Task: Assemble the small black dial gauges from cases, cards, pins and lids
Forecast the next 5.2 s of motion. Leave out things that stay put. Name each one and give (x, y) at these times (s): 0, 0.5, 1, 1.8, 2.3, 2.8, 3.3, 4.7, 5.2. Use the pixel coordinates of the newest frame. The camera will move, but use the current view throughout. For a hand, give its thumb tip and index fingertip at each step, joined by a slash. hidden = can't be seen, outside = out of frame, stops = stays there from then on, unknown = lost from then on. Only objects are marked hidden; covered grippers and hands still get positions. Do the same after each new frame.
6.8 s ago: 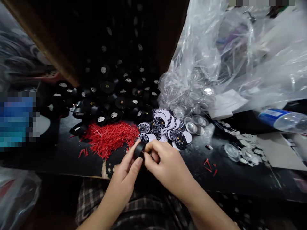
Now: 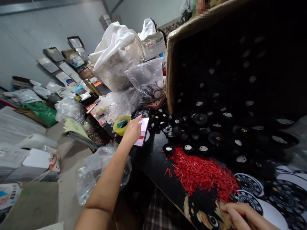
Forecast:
round black gauge case: (168, 150) (168, 150) (168, 150) (213, 207) (207, 210) (198, 185) (218, 197) hidden hidden
black printed dial card: (248, 201) (248, 201) (248, 201) (246, 198) (238, 201) (230, 204) (223, 199) hidden hidden
left hand: (140, 124)/(142, 116) (140, 129)/(142, 122) (167, 150)/(163, 136) (211, 211)/(215, 202) (193, 193)/(208, 195) (194, 182)/(199, 175) (219, 200)/(220, 184) (130, 150)/(129, 140) (148, 132)/(141, 119)

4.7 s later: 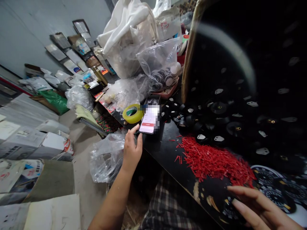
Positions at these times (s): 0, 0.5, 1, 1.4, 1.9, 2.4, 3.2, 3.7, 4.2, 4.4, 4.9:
round black gauge case: hidden hidden (251, 212) (253, 215) (225, 195) (247, 199) (255, 195) (261, 202) (261, 203) (263, 203) (272, 209)
black printed dial card: hidden hidden (253, 212) (256, 216) (229, 196) (252, 200) (257, 195) (261, 200) (265, 205) (267, 204) (280, 211)
small red pointer pin: hidden hidden hidden hidden hidden hidden (260, 203) (267, 213) (266, 211) (266, 206) (274, 211)
left hand: (142, 135)/(140, 126) (159, 119)/(151, 106) unknown

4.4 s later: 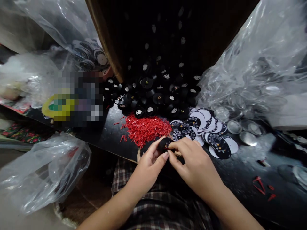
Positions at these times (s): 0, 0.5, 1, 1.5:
round black gauge case: (166, 146) (171, 147) (177, 149) (181, 152)
black printed dial card: (166, 145) (172, 146) (178, 149) hidden
small red pointer pin: (167, 147) (172, 147) (178, 149) hidden
clear round lid: hidden hidden (219, 134) (182, 148)
left hand: (168, 152)/(167, 138) (170, 147)/(170, 138) (175, 145)/(178, 142) (186, 157)/(185, 142)
right hand: (171, 150)/(168, 151) (207, 135)/(204, 135) (226, 133)/(219, 126) (188, 141)/(183, 147)

